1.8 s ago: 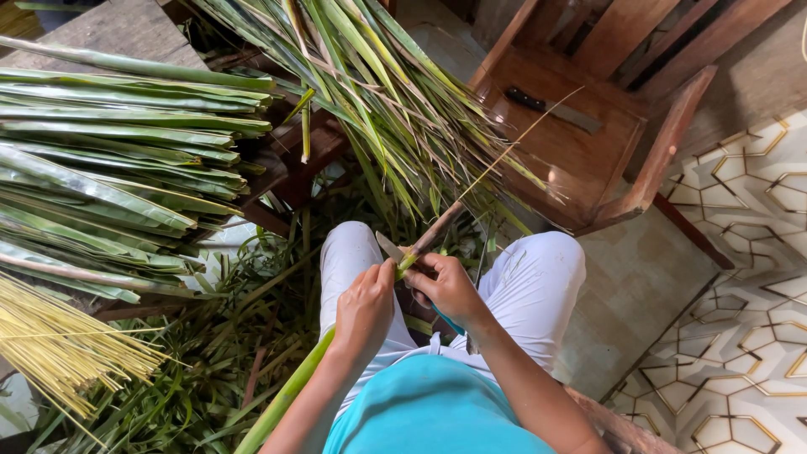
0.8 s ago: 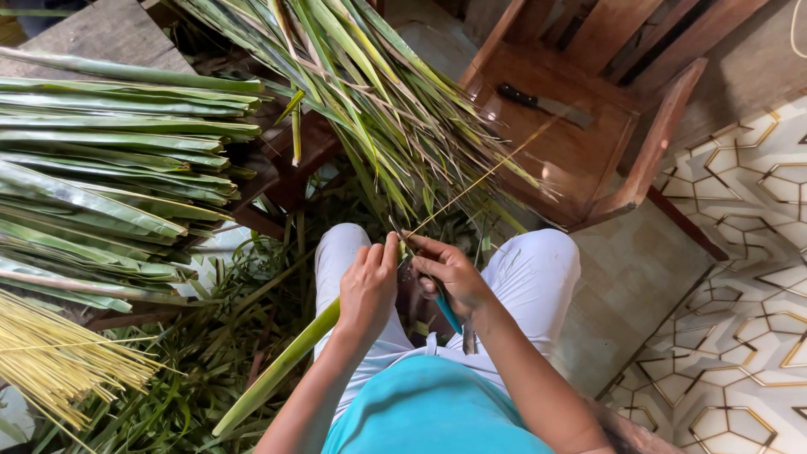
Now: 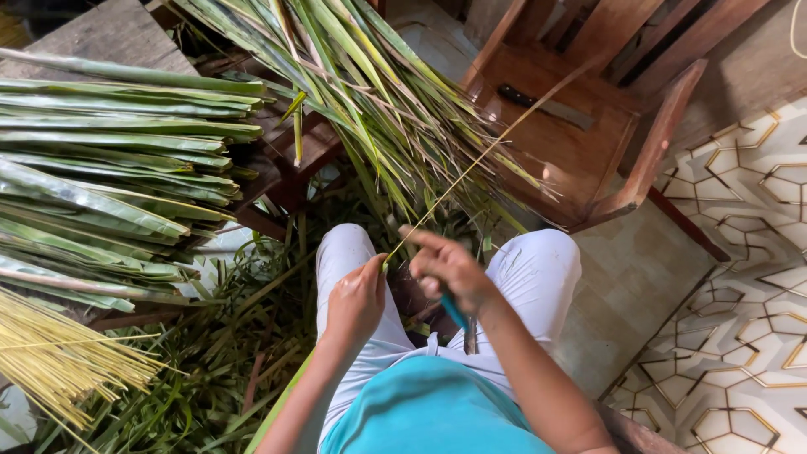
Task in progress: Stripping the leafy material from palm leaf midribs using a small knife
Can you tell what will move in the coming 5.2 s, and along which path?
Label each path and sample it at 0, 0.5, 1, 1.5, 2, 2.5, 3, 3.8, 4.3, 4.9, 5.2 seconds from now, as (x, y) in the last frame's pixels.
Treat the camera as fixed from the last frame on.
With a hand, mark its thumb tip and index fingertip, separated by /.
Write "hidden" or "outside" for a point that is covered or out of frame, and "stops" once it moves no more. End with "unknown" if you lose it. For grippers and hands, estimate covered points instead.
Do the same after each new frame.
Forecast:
small knife with blue handle: (431, 275) (462, 252) (420, 289) (477, 239) (458, 254) (425, 278) (409, 301) (414, 294) (462, 245) (418, 284) (445, 261)
green palm leaflet with thin midrib: (388, 257) (384, 275) (389, 254) (372, 266) (382, 272) (389, 261) (393, 240) (397, 255) (384, 266) (396, 246) (395, 257)
left hand: (383, 274)/(387, 260) (368, 296)/(381, 289) (372, 274)/(378, 245) (360, 294)/(366, 266) (364, 297)/(380, 283) (375, 291)/(383, 269) (373, 280)/(374, 295) (377, 282)/(383, 277) (368, 290)/(372, 272) (382, 275)/(383, 240) (373, 291)/(380, 256)
right hand: (415, 259)/(405, 228) (452, 231)/(439, 210) (408, 269)/(393, 244) (470, 213)/(459, 189) (450, 228)/(436, 207) (411, 260)/(398, 235) (390, 294)/(378, 255) (396, 276)/(395, 271) (452, 224)/(449, 208) (401, 266)/(397, 244) (433, 237)/(428, 216)

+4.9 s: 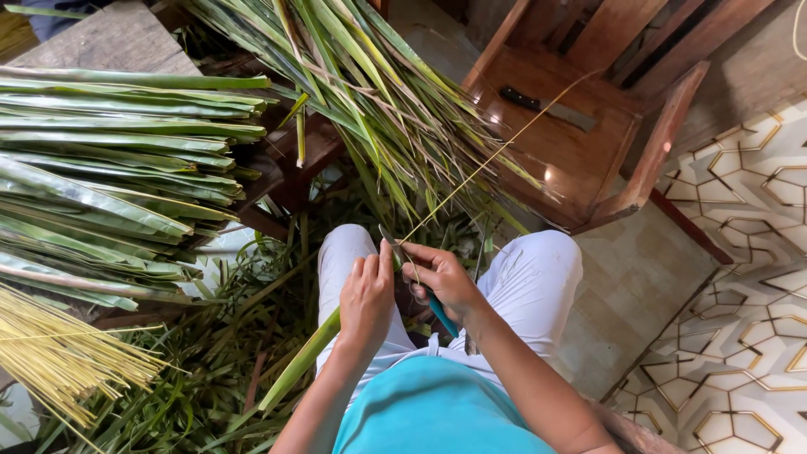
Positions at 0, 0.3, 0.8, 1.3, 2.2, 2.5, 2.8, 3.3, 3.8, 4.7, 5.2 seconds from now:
small knife with blue handle: (420, 284) (447, 262) (422, 283) (472, 248) (420, 287) (431, 279) (470, 248) (465, 252) (419, 284) (417, 299) (420, 281)
green palm leaflet with thin midrib: (398, 246) (398, 257) (398, 247) (393, 270) (397, 245) (400, 248) (399, 252) (398, 259) (402, 241) (431, 215) (437, 214)
left hand: (385, 275)/(386, 240) (375, 291)/(382, 255) (383, 278)/(387, 245) (374, 297)/(385, 288) (391, 276)/(380, 242) (376, 279)/(383, 247) (363, 300)/(364, 264) (366, 301)/(375, 282) (384, 282)/(389, 258) (379, 282)/(382, 274) (385, 279)/(391, 266)
right hand: (403, 266)/(400, 244) (435, 237)/(431, 216) (409, 265)/(400, 243) (462, 221)/(455, 199) (405, 270)/(394, 246) (419, 258)/(406, 238) (463, 225)/(449, 201) (457, 224)/(445, 204) (405, 263)/(395, 243) (394, 278)/(386, 260) (403, 270)/(403, 272)

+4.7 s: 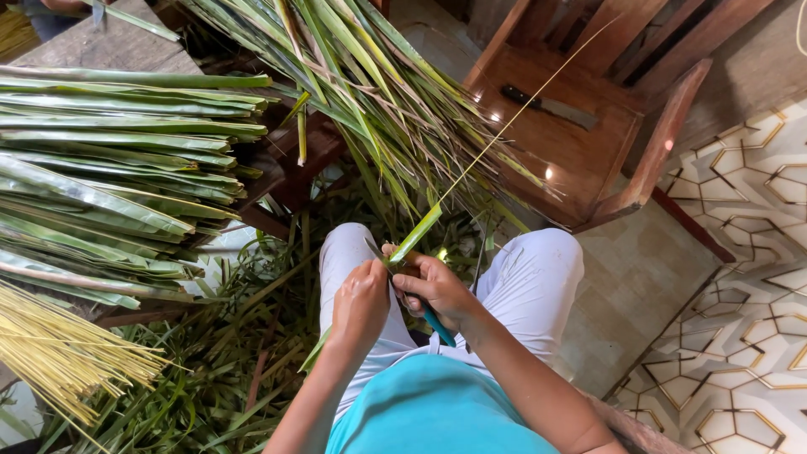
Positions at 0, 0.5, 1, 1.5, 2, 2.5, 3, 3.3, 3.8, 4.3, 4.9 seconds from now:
small knife with blue handle: (417, 299) (420, 282) (468, 247) (428, 278) (443, 271) (433, 270) (452, 267) (464, 253) (421, 288) (466, 253) (453, 263)
green palm leaflet with thin midrib: (431, 216) (438, 214) (431, 218) (431, 219) (419, 229) (428, 212) (434, 218) (439, 215) (432, 214) (437, 212) (433, 220)
left hand: (380, 282)/(383, 274) (385, 280)/(391, 266) (389, 280)/(388, 252) (389, 275)/(393, 240) (371, 286)/(381, 256) (380, 273)/(386, 255) (382, 284)/(391, 282) (373, 291)/(382, 279) (378, 283)/(381, 251) (364, 292)/(361, 264) (380, 287)/(375, 263)
right hand: (395, 278)/(386, 261) (404, 270)/(403, 273) (458, 222)/(456, 199) (415, 260)/(407, 239) (430, 247)/(418, 228) (420, 255)/(410, 231) (438, 244)/(425, 224) (456, 226)/(446, 208) (406, 271)/(395, 251) (455, 228)/(445, 207) (440, 239)/(429, 219)

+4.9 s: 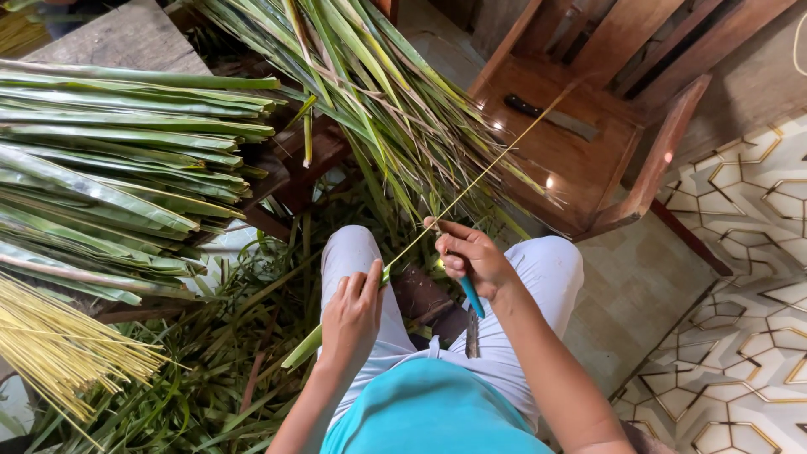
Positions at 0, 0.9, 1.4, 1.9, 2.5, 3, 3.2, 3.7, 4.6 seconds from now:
small knife with blue handle: (456, 262) (453, 260) (460, 258) (442, 275) (461, 258) (418, 290) (440, 277) (417, 297) (422, 295)
green palm leaflet with thin midrib: (438, 219) (451, 202) (453, 206) (447, 205) (456, 203) (448, 189) (457, 186) (415, 162) (459, 167)
left hand: (384, 285)/(379, 261) (376, 292)/(383, 269) (370, 297)/(382, 277) (375, 294)/(386, 278) (366, 300)/(378, 281) (395, 292)/(390, 254) (383, 298)/(389, 275) (382, 268)/(392, 271) (384, 271)/(383, 289)
right hand: (444, 238)/(434, 218) (440, 237)/(431, 210) (447, 234)/(437, 215) (429, 249)/(418, 227) (448, 234)/(438, 213) (405, 268)/(395, 242) (426, 253)/(416, 226) (403, 277)/(393, 259) (402, 286)/(394, 280)

